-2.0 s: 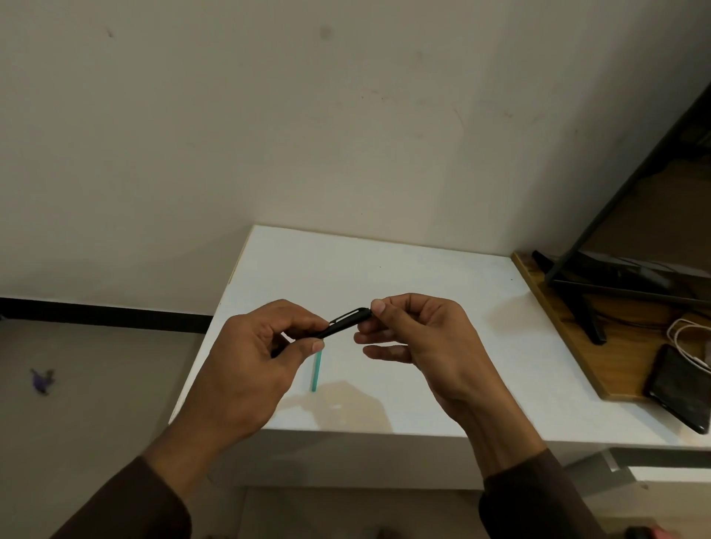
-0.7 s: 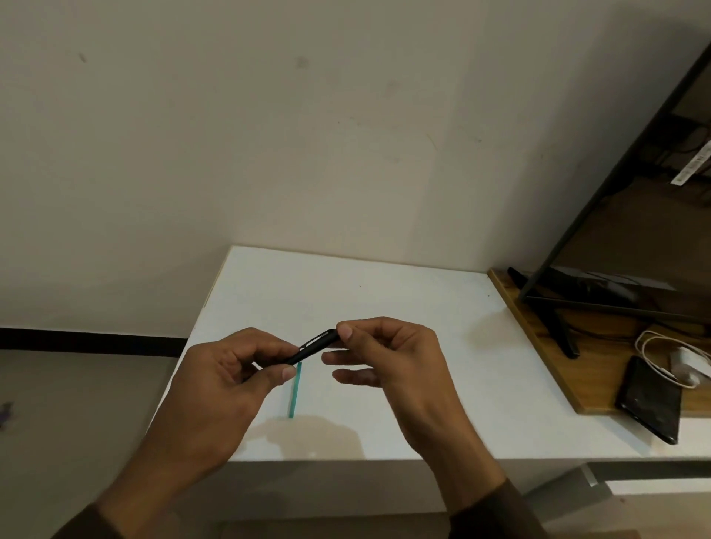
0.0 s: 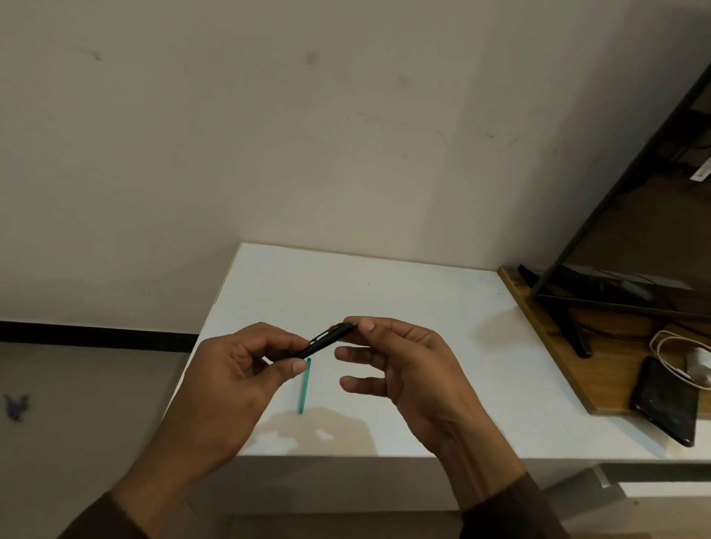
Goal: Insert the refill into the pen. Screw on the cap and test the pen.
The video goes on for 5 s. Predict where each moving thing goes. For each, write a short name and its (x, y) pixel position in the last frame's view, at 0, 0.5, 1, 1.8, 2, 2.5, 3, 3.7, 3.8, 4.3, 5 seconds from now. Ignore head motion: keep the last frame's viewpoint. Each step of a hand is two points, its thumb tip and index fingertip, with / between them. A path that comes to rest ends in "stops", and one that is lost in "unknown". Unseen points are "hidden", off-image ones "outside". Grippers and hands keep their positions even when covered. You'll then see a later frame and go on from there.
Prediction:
black pen: (307, 351) (306, 357) (305, 353) (308, 356) (307, 356) (306, 353) (306, 354) (314, 356) (316, 353) (319, 348) (422, 316)
small black pen cap: hidden hidden hidden (412, 386) (400, 369) (360, 313) (351, 324) (359, 323) (362, 319) (361, 306) (482, 276)
left hand: (300, 363)/(311, 350) (302, 368)/(312, 355) (301, 365)/(313, 350) (302, 370)/(310, 355) (301, 369)/(311, 354) (301, 364)/(311, 349) (300, 364)/(310, 349) (310, 366)/(317, 351) (309, 365)/(317, 349) (312, 356)/(318, 342) (258, 317)/(291, 341)
right hand: (360, 322)/(342, 324) (356, 331)/(339, 331) (359, 325)/(338, 324) (411, 377)/(423, 381) (410, 377)/(411, 380) (371, 309)/(362, 305) (359, 320)/(351, 316) (358, 324)/(344, 320) (362, 314)/(343, 318) (367, 302)/(331, 311) (480, 272)/(448, 310)

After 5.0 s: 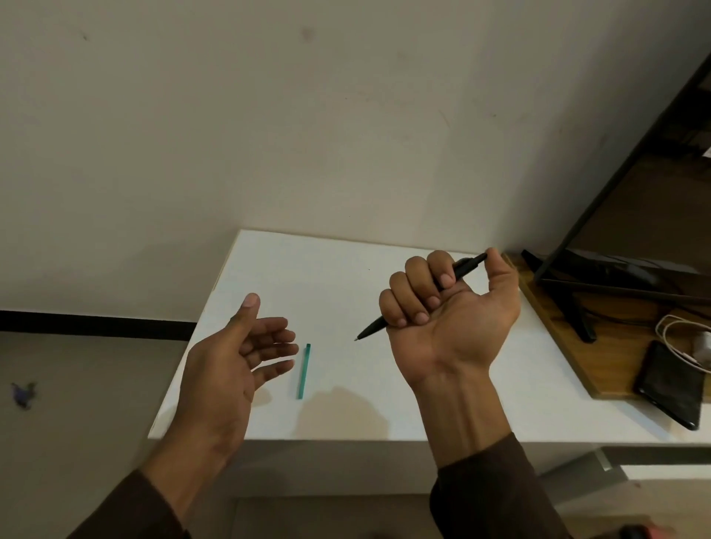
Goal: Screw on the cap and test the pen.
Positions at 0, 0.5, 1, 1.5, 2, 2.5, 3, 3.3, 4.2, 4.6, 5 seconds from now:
black pen: (421, 298) (424, 303) (425, 302) (432, 301) (431, 302) (431, 303) (428, 306) (425, 307) (430, 305) stops
small black pen cap: (482, 257) (482, 261) (484, 260) (495, 260) (493, 260) (493, 261) (488, 264) (483, 266) (492, 268) (495, 268) (499, 269)
left hand: (254, 301)/(288, 325) (259, 309)/(290, 329) (260, 310)/(291, 329) (261, 310)/(291, 330) (257, 310)/(290, 331) (261, 309)/(292, 327) (265, 314)/(295, 327) (282, 318)/(305, 324) (332, 358)/(333, 343) (344, 383)/(347, 347) (352, 389)/(355, 351)
right hand: (480, 253)/(448, 292) (478, 255)/(453, 300) (481, 255)/(454, 299) (492, 253)/(461, 298) (490, 254)/(459, 299) (489, 256)/(458, 301) (485, 259)/(454, 303) (480, 260)/(452, 304) (490, 262)/(456, 305) (494, 262)/(460, 303) (499, 262)/(463, 305)

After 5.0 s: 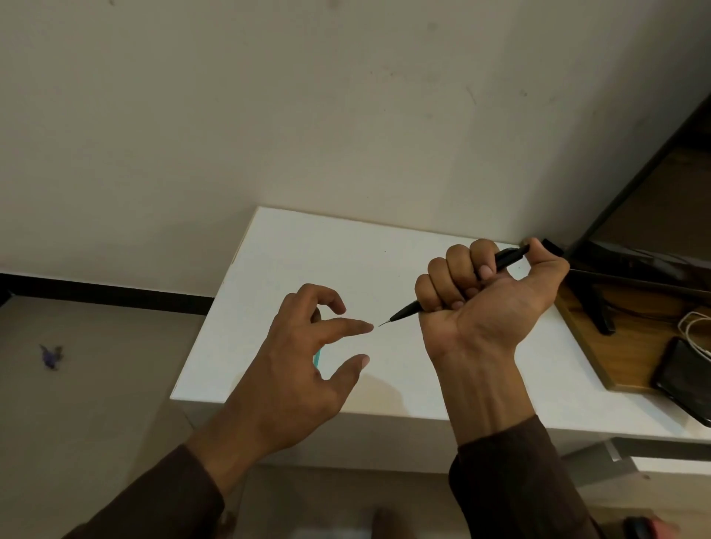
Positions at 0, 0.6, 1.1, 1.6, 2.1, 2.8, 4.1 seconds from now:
black pen: (457, 284) (456, 285) (451, 284) (446, 283) (422, 283) (383, 347) (362, 343)
small black pen cap: (526, 249) (524, 250) (517, 247) (511, 245) (445, 230) (374, 301) (364, 303)
teal refill case: (317, 357) (317, 357) (317, 357) (317, 357) (317, 357) (317, 357) (342, 333)
left hand: (368, 362)/(372, 326) (377, 369)/(382, 332) (381, 369)/(384, 328) (382, 372)/(382, 329) (323, 333)/(327, 315) (320, 355)/(315, 325) (340, 348)/(331, 314)
right hand: (526, 242)/(486, 284) (522, 242)/(487, 285) (517, 240)/(480, 284) (512, 240)/(471, 284) (438, 245)/(408, 246) (374, 308)/(378, 328) (357, 329)/(365, 345)

